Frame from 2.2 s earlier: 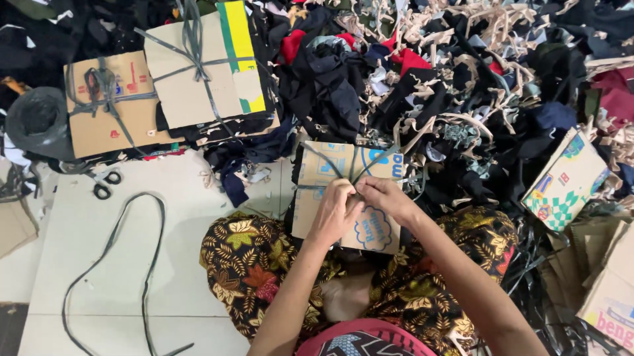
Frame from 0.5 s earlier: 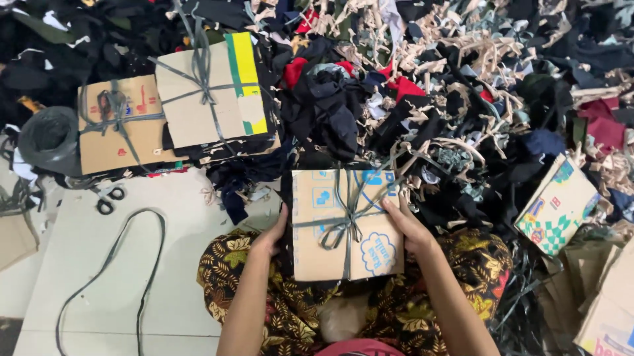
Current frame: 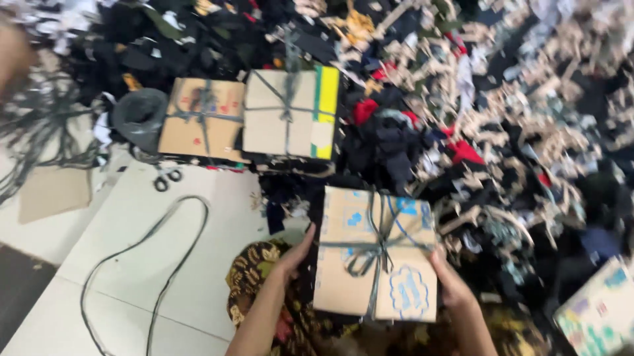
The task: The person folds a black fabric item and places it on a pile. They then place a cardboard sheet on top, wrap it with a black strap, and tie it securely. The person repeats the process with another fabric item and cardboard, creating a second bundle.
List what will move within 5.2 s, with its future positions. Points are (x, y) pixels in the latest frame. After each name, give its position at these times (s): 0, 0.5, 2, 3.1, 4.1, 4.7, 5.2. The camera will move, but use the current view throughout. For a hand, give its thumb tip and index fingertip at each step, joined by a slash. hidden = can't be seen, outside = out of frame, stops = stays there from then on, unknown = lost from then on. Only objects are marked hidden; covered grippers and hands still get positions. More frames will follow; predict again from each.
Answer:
tied fabric bundle with blue-printed Rasa Vanila cardboard: (375, 254) (267, 171) (207, 88) (190, 93) hidden hidden hidden
left hand: (311, 224)/(310, 229) (189, 149)/(209, 164) (173, 89)/(157, 79) (228, 114)/(210, 95) (417, 306)/(429, 302) outside outside
right hand: (435, 248)/(414, 236) (320, 153)/(330, 141) (242, 74)/(259, 75) (348, 221)/(348, 210) (556, 329)/(556, 320) outside outside

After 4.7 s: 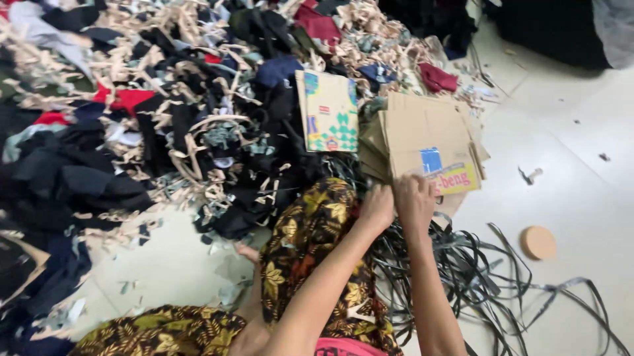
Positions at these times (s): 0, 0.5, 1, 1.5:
black plastic strap: hidden hidden (381, 224) (303, 172)
left hand: (392, 201)/(387, 197) (379, 232)/(377, 220) (396, 210)/(391, 208) (290, 172)/(301, 163)
right hand: (402, 187)/(401, 182) (388, 227)/(397, 213) (385, 232)/(384, 218) (346, 267)/(329, 238)

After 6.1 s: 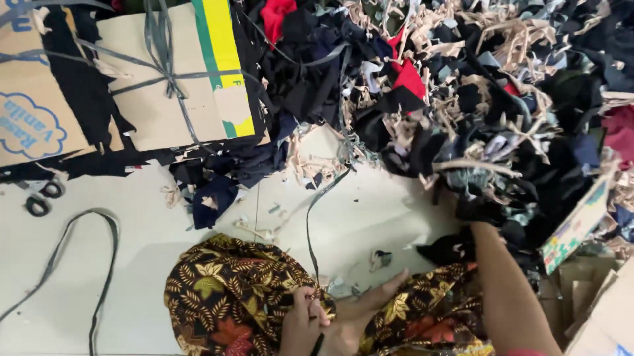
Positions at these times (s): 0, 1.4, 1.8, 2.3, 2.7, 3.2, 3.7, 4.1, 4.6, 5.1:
black plastic strap: (315, 203) (339, 181) (351, 189) (373, 185) (389, 180) (355, 195) (389, 187) (385, 178) (355, 174) (329, 191)
left hand: (318, 307)/(315, 296) (387, 328)/(394, 276) (345, 255)/(341, 241) (368, 159)/(361, 144) (368, 155)/(367, 141) (351, 137)/(359, 127) (344, 100)/(318, 96) outside/(346, 2) (376, 68)/(361, 30) (370, 99)/(363, 68)
right hand: (446, 198)/(443, 185) (450, 125)/(451, 123) (385, 171)/(389, 149) (381, 165)/(379, 151) (372, 204)/(372, 194) (337, 322)/(329, 314) (339, 303)/(334, 300) (329, 311)/(333, 307) (325, 287)/(325, 279) unknown

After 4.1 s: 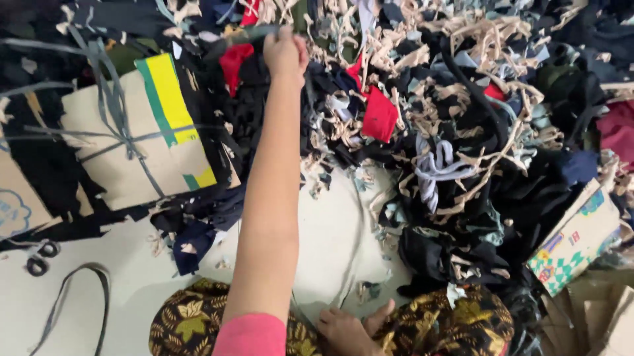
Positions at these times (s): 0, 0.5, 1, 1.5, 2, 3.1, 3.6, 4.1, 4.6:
black plastic strap: (357, 193) (327, 192) (307, 209) (321, 205) (313, 229) stops
black plastic strap: hidden hidden hidden hidden hidden outside outside outside (345, 252)
left hand: (288, 27)/(291, 30) (335, 86)/(312, 53) (336, 116)/(323, 87) (336, 118)/(328, 95) (329, 161)/(322, 140) (545, 354)/(539, 340) outside outside (299, 254)/(303, 253)
right hand: (319, 332)/(323, 327) (309, 308)/(309, 299) unknown

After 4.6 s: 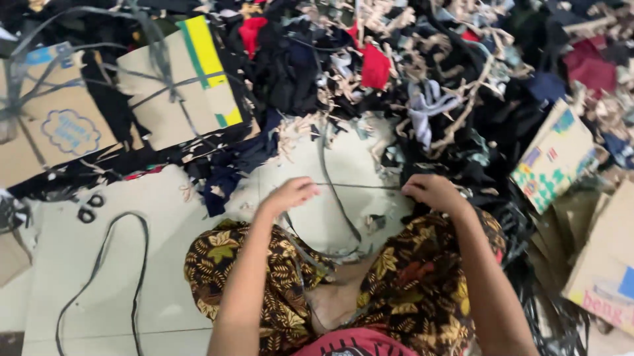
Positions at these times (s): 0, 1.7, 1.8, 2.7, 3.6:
black plastic strap: (359, 186) (346, 161) (345, 150) (371, 148) (368, 144)
left hand: (319, 187)/(322, 189) (198, 174)/(192, 153) (248, 157)/(246, 141) (322, 179)/(316, 151) (341, 182)/(334, 153)
right hand: (403, 189)/(404, 188) (431, 144)/(435, 135) (420, 149)/(419, 139) (470, 182)/(472, 176) (505, 124)/(499, 108)

